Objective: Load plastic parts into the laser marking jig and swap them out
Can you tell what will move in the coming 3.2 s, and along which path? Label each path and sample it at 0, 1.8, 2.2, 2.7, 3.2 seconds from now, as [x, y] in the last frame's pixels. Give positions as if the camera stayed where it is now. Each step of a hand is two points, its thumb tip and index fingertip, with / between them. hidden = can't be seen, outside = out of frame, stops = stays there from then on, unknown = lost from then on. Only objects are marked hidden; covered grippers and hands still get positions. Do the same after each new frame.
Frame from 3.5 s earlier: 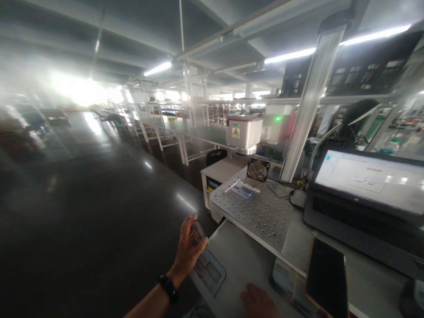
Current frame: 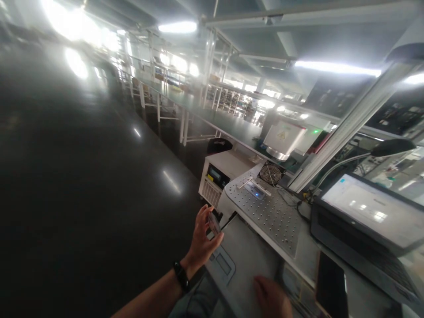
stack of grey plastic panels: [213, 223] [216, 230] [219, 232] [219, 233] [217, 235]
left hand: [220, 232]/[212, 210] [212, 242]/[218, 217] [212, 244]/[220, 219] [212, 238]/[222, 219] [208, 231]/[219, 219]
right hand: [257, 283]/[253, 280] [219, 254]/[217, 238] [220, 252]/[221, 235] [220, 251]/[221, 237] [228, 247]/[224, 238]

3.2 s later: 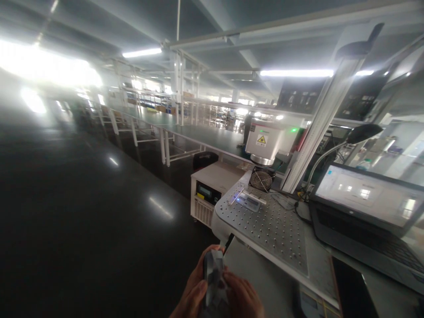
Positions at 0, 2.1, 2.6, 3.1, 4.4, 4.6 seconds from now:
stack of grey plastic panels: [213, 278] [220, 281] [224, 281] [220, 286] [218, 275] [216, 274]
left hand: [200, 278]/[213, 253] [219, 303]/[222, 255] [220, 310]/[223, 257] outside/[225, 259] [215, 305]/[221, 253] [214, 304]/[221, 252]

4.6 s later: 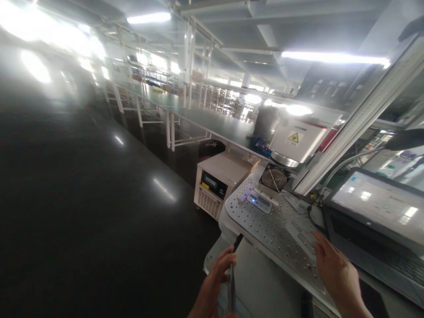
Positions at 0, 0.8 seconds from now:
stack of grey plastic panels: [231, 284] [222, 276]
left hand: outside/[234, 257] [222, 299]/[221, 249]
right hand: [317, 243]/[313, 233] [288, 204]/[283, 201]

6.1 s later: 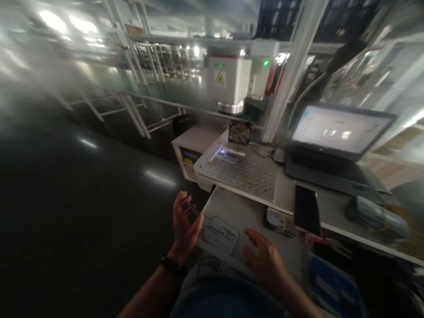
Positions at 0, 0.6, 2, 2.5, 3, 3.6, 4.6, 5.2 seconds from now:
stack of grey plastic panels: [193, 210] [187, 210] [191, 207] [199, 210] [197, 211] [195, 213] [202, 208] [200, 209]
grey plastic panel with windows: [221, 235] [212, 234] stops
left hand: [199, 216]/[182, 197] [195, 217]/[180, 197] [200, 215]/[184, 195] [208, 213]/[193, 199] unknown
right hand: [248, 246]/[244, 232] [224, 236]/[219, 226] [280, 249]/[276, 240] [287, 248]/[282, 241] [284, 250]/[280, 243] stops

